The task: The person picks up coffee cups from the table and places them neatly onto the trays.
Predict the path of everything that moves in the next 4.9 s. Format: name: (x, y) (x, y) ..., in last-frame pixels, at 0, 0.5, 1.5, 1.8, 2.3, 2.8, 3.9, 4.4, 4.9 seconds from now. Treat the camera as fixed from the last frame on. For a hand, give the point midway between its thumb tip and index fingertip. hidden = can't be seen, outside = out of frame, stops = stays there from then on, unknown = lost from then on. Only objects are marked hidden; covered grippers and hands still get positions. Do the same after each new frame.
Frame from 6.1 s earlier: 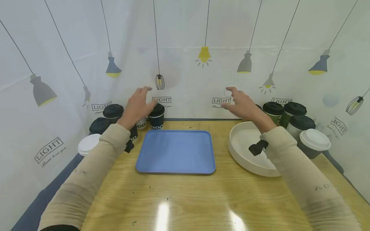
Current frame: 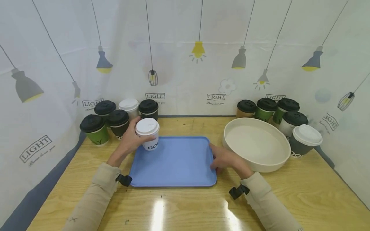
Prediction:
green cup with black lid: (95, 130) (95, 130) (94, 130) (92, 132) (94, 127) (121, 138) (179, 137) (179, 136) (178, 134)
left hand: (148, 125) (108, 112) (99, 123) (96, 124) (100, 120) (127, 132) (184, 131) (182, 130) (179, 127)

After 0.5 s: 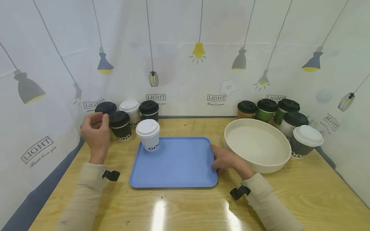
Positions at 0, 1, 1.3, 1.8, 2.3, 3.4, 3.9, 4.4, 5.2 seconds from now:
green cup with black lid: (95, 130) (95, 131) (93, 133) (95, 128) (121, 139) (180, 138) (180, 136) stops
left hand: (109, 113) (99, 124) (97, 125) (101, 121) (128, 133) (184, 132) (182, 130) (179, 128) (182, 139)

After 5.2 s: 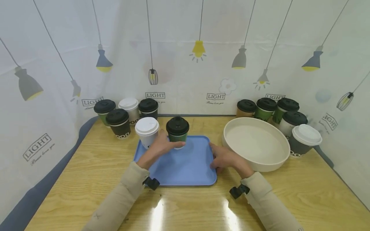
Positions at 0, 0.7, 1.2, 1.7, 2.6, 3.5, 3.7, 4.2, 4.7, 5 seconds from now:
black cup with black lid: (119, 124) (119, 124) (119, 124) (119, 124) (120, 128) (139, 135) (156, 141) (193, 148) (206, 144) (205, 141)
left hand: (181, 137) (156, 121) (111, 110) (117, 116) (122, 120) (142, 128) (159, 133) (194, 140) (206, 139) (207, 143)

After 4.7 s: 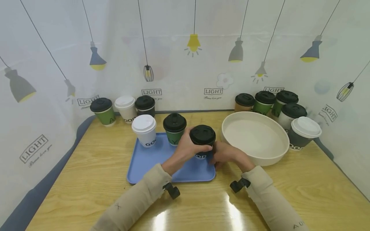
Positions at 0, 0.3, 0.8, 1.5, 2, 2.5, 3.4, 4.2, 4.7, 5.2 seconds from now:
black cup with black lid: (202, 141) (202, 138) (201, 130) stops
green cup with black lid: (103, 112) (103, 112) (103, 112) (103, 112) (103, 112) (103, 112) (103, 112) (105, 112) (102, 117) (103, 125)
left hand: (204, 136) (205, 140) (201, 132) (199, 133) (195, 141) (173, 144) (101, 117) (106, 108) (106, 111) (108, 119)

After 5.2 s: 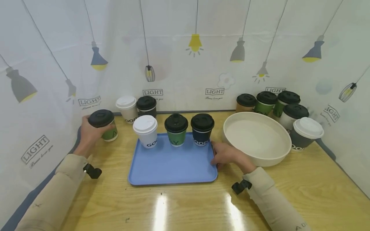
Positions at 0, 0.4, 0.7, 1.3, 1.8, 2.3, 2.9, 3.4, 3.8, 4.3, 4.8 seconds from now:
green cup with black lid: (104, 125) (111, 132) (121, 140) (144, 153) stops
left hand: (109, 119) (117, 126) (128, 134) (149, 147) (150, 148) (143, 152) (133, 142) (125, 120) (126, 109) (129, 105) (127, 105)

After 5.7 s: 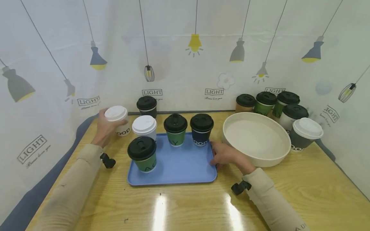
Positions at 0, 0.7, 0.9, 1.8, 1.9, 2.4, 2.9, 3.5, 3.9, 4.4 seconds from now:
white cup with white lid: (119, 121) (109, 152) (109, 163) (167, 173) (170, 168) (179, 157) (178, 151) stops
left hand: (122, 114) (117, 145) (118, 156) (172, 163) (174, 158) (180, 147) (179, 145) (179, 148) (175, 157) (163, 177)

